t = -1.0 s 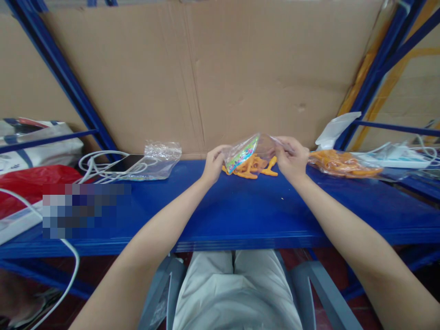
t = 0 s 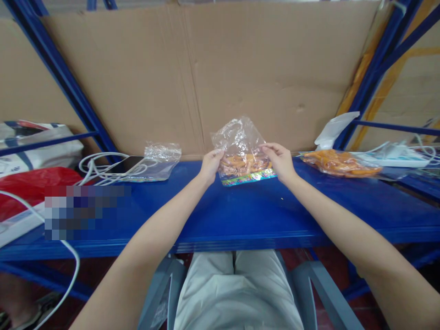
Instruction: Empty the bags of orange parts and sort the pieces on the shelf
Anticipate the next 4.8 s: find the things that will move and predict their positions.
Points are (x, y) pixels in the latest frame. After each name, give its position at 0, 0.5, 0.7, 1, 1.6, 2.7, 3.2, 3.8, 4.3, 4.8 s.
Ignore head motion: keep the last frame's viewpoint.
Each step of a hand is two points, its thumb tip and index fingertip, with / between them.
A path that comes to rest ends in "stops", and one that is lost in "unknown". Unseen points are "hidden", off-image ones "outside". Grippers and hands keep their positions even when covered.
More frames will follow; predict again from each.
clear plastic bag with colorful header: (242, 153) (247, 163) (249, 161) (251, 158) (249, 169) (245, 173) (266, 152) (239, 124) (151, 135) hidden
left hand: (225, 148)/(227, 152) (231, 153)/(229, 165) (230, 149)/(228, 162) (228, 149)/(227, 159) (231, 148)/(227, 160) (219, 143)/(222, 155) (249, 177)/(249, 157) (223, 157)/(238, 149) (165, 160)/(168, 156) unknown
right hand: (260, 147)/(260, 149) (259, 152)/(267, 156) (264, 144)/(269, 155) (268, 141)/(269, 151) (269, 138)/(267, 152) (258, 145)/(262, 157) (284, 140)/(283, 147) (281, 132)/(278, 142) (275, 138)/(274, 145) (273, 140)/(272, 147)

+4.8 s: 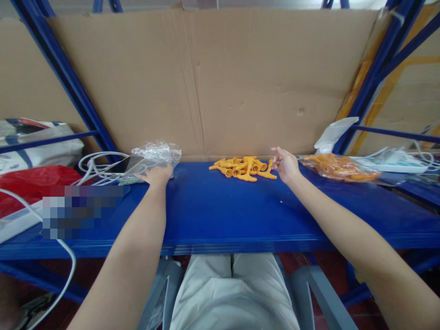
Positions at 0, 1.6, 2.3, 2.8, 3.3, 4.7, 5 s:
clear plastic bag with colorful header: (332, 165) (332, 165) (333, 165) (333, 165) (305, 156) (242, 157) (242, 161)
right hand: (273, 143)/(272, 150) (327, 163)/(312, 158) (326, 161)/(308, 155) (316, 161)/(311, 155) (290, 152)/(285, 150) (256, 151)/(253, 155) (250, 157)/(247, 162)

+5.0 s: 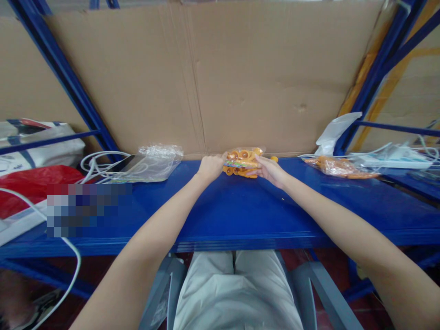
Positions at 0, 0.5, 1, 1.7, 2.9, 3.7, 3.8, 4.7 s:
left hand: (219, 161)/(225, 153) (220, 171)/(231, 161) (218, 164)/(231, 152) (229, 162)/(232, 150) (231, 158)/(232, 161) (230, 158)/(226, 151) (230, 159)/(227, 153) unknown
right hand: (251, 155)/(248, 160) (251, 162)/(252, 150) (257, 155)/(262, 141) (267, 159)/(262, 159) (254, 156)/(262, 156) (253, 157)/(258, 155) (253, 156)/(259, 156) (252, 155)/(255, 157)

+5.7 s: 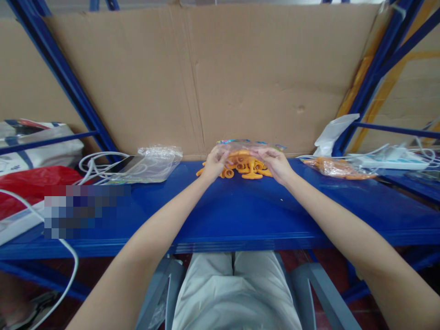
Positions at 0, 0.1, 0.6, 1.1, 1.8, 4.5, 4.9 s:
clear plastic bag with colorful header: (247, 150) (251, 147) (247, 151) (249, 147) (239, 149) hidden (145, 168)
left hand: (232, 151)/(230, 152) (233, 154)/(231, 153) (230, 160)/(228, 160) (230, 144)/(232, 142) (210, 135)/(218, 145) unknown
right hand: (257, 151)/(257, 155) (258, 150)/(257, 153) (250, 156)/(255, 159) (266, 144)/(261, 144) (252, 161)/(244, 155) (302, 162)/(299, 157) (320, 167)/(310, 161)

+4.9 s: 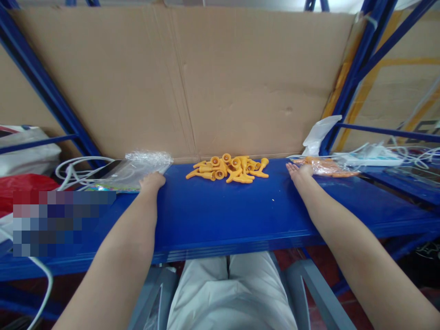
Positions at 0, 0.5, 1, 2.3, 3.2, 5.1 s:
clear plastic bag with colorful header: (326, 168) (328, 167) (316, 156) (245, 158) (224, 150) hidden
left hand: (165, 176)/(158, 174) (164, 167)/(162, 163) (184, 159)/(188, 153) unknown
right hand: (309, 167)/(300, 161) (313, 167)/(308, 162) (301, 149)/(289, 150) (272, 136)/(277, 151) (236, 146)/(236, 145) (252, 159)/(241, 150)

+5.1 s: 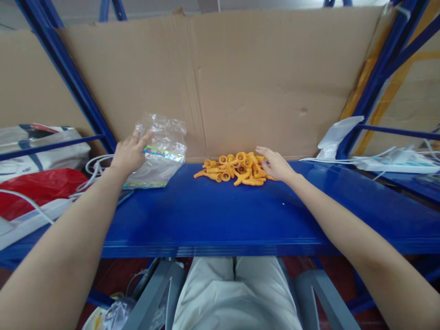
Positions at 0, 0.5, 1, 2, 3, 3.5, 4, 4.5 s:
orange plastic T-shaped part: hidden hidden hidden (227, 162) (232, 151) (237, 154) stops
right hand: (262, 161)/(251, 151) (260, 166)/(251, 159) (253, 173)/(250, 168) (250, 173)/(239, 162) (240, 172)/(236, 162) (243, 166)/(244, 160) (251, 156)/(246, 156) (249, 163)/(247, 153)

